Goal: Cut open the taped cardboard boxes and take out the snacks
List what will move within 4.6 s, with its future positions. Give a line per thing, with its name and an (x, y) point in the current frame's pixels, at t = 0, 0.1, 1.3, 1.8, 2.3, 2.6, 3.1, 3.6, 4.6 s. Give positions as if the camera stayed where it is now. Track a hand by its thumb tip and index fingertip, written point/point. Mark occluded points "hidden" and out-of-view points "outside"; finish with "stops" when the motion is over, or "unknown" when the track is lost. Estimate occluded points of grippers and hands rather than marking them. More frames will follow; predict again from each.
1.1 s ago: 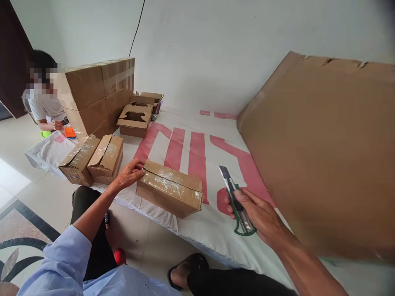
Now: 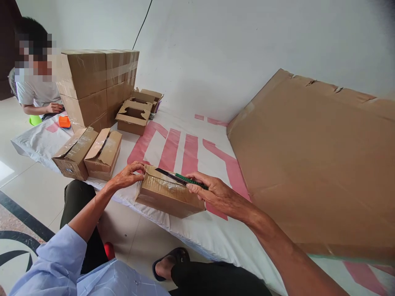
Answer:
small taped cardboard box: (170, 193) (170, 193) (171, 193) (172, 194) (175, 189) (176, 190) (170, 193) (170, 195) (168, 204)
green utility knife: (183, 178) (182, 177) (178, 177) (182, 181) (210, 202) (223, 211) (228, 216) (240, 226) hidden
yellow snack box: hidden hidden hidden hidden hidden (176, 190) (165, 194) (191, 170) (164, 142)
left hand: (143, 178)/(146, 176) (144, 180)/(147, 176) (145, 181)/(154, 171) (146, 181)/(156, 173) (150, 186)/(155, 166) (151, 200)/(156, 164) (143, 204)/(150, 165) (144, 201)/(149, 164) (151, 144)/(149, 145)

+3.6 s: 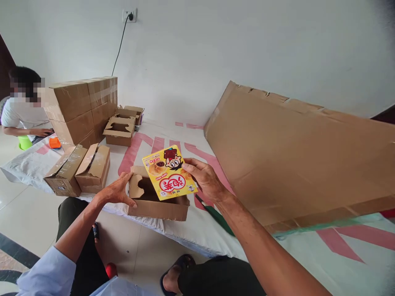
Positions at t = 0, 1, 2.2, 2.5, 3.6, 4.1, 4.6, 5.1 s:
small taped cardboard box: (158, 199) (156, 207) (156, 207) (156, 207) (140, 153) (124, 143) (122, 140) (121, 139)
small taped cardboard box: (93, 168) (93, 168) (93, 168) (93, 168) (93, 168) (93, 168) (93, 168) (113, 163)
yellow snack box: (170, 173) (146, 152) (141, 156) (146, 155) hidden hidden (133, 139) (134, 134)
left hand: (137, 209)/(138, 174) (135, 155)/(135, 156) (135, 159)/(133, 161) (139, 165)/(137, 160) (122, 161)/(123, 164) (109, 149)/(111, 150) (109, 141)/(110, 140) (114, 151)/(112, 146)
right hand: (179, 166)/(176, 164) (159, 156)/(154, 155) (146, 164)/(145, 161) (151, 163)/(151, 160) (157, 157)/(156, 155) (136, 148)/(135, 147) (131, 141)/(131, 138) (116, 164)/(119, 150)

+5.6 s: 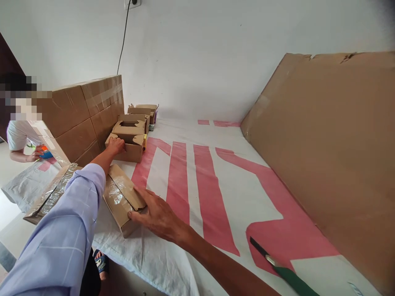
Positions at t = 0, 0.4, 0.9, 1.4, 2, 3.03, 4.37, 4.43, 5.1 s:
small taped cardboard box: (128, 146) (125, 146) (113, 156) stops
small taped cardboard box: (122, 198) (149, 215) (161, 243) (169, 262) (172, 275) (173, 274) (178, 286) (177, 285) (182, 290)
green utility knife: (285, 272) (285, 272) (285, 272) (279, 264) (211, 250) (310, 295) hidden hidden (294, 290)
left hand: (125, 153)/(120, 149) (121, 154)/(123, 142) (131, 209)/(133, 207) (128, 231)/(134, 228) (132, 255)/(146, 231) (132, 250)/(146, 229) (138, 259)/(152, 235) (138, 258)/(152, 235) outside/(148, 215)
right hand: (131, 214)/(128, 196) (166, 244)/(164, 209) (202, 266)/(191, 227) (296, 291)/(292, 288) (220, 293)/(205, 280) outside unknown

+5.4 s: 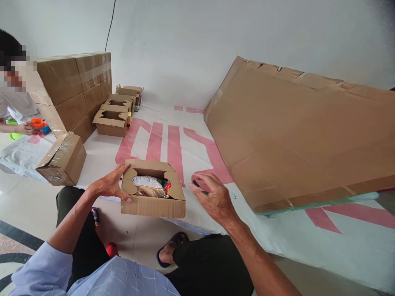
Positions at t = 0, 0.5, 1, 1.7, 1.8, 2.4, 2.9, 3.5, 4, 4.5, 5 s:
small taped cardboard box: (152, 191) (150, 190) (153, 190) (154, 181) (157, 180) (156, 191) (155, 187) (155, 187) (155, 187) (155, 187) (159, 186)
red and clear rice cracker bag: (151, 187) (151, 187) (151, 187) (152, 179) (152, 176) (161, 176) (170, 145) (135, 129) (135, 133) (139, 133) (191, 118)
left hand: (133, 203)/(135, 164) (133, 203)/(133, 163) (134, 203)/(134, 164) (131, 200)/(132, 169) (132, 200)/(132, 165) (136, 193)/(138, 166) (139, 166)/(140, 140) (127, 143)/(125, 139) (130, 143)/(126, 141) (132, 143)/(129, 140) (146, 202)/(148, 181)
right hand: (190, 186)/(189, 179) (169, 190)/(168, 191) (181, 189)/(177, 187) (169, 169)/(165, 171) (166, 163)/(162, 165) (178, 156)/(173, 158) (180, 103)/(180, 106) (147, 146)/(146, 138) (145, 145)/(144, 140) (148, 146)/(145, 142) (197, 137)/(198, 135)

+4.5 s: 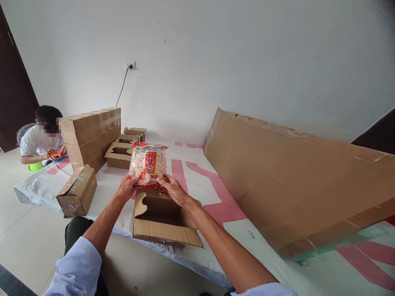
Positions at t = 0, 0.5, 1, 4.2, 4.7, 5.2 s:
small taped cardboard box: (165, 219) (169, 218) (147, 203) (122, 167) stops
small taped cardboard box: (77, 192) (77, 192) (77, 192) (83, 192) (125, 208) (156, 222)
green utility knife: (231, 245) (231, 245) (231, 245) (223, 235) (224, 230) (225, 225)
red and clear rice cracker bag: (148, 166) (189, 155) (149, 168) (140, 157) stops
left hand: (142, 175)/(140, 172) (157, 234)/(158, 211) (125, 214)/(125, 216) (85, 197)/(77, 185) (109, 221)/(115, 196) (132, 208)/(131, 200)
right hand: (156, 177)/(154, 174) (198, 171)/(200, 170) (159, 175)/(162, 175) (223, 238)/(225, 245) unknown

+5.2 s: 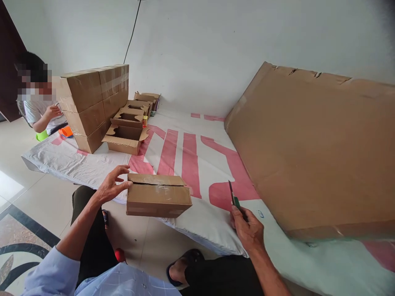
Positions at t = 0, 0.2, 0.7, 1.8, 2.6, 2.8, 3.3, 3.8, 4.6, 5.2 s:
small taped cardboard box: (158, 196) (158, 195) (157, 194) (156, 196) (158, 192) (158, 191) (158, 189) (164, 187) stops
green utility knife: (236, 202) (207, 201) (202, 206) (142, 178) (224, 197) (222, 208) (243, 226) stops
left hand: (134, 182)/(132, 174) (130, 183)/(129, 180) (136, 180)/(133, 177) (134, 185)/(141, 175) (135, 182)/(140, 168) (135, 188)/(139, 167) (138, 197)/(141, 162) (151, 188)/(148, 165) (147, 183)/(148, 164) (134, 176)/(135, 162)
right hand: (228, 204)/(229, 210) (204, 202)/(204, 206) (202, 207)/(197, 208) (166, 179)/(165, 184) (231, 204)/(226, 198) (225, 216)/(224, 210) (183, 194)/(187, 182) (182, 189)/(186, 175) (185, 185)/(190, 179) (199, 184)/(198, 184)

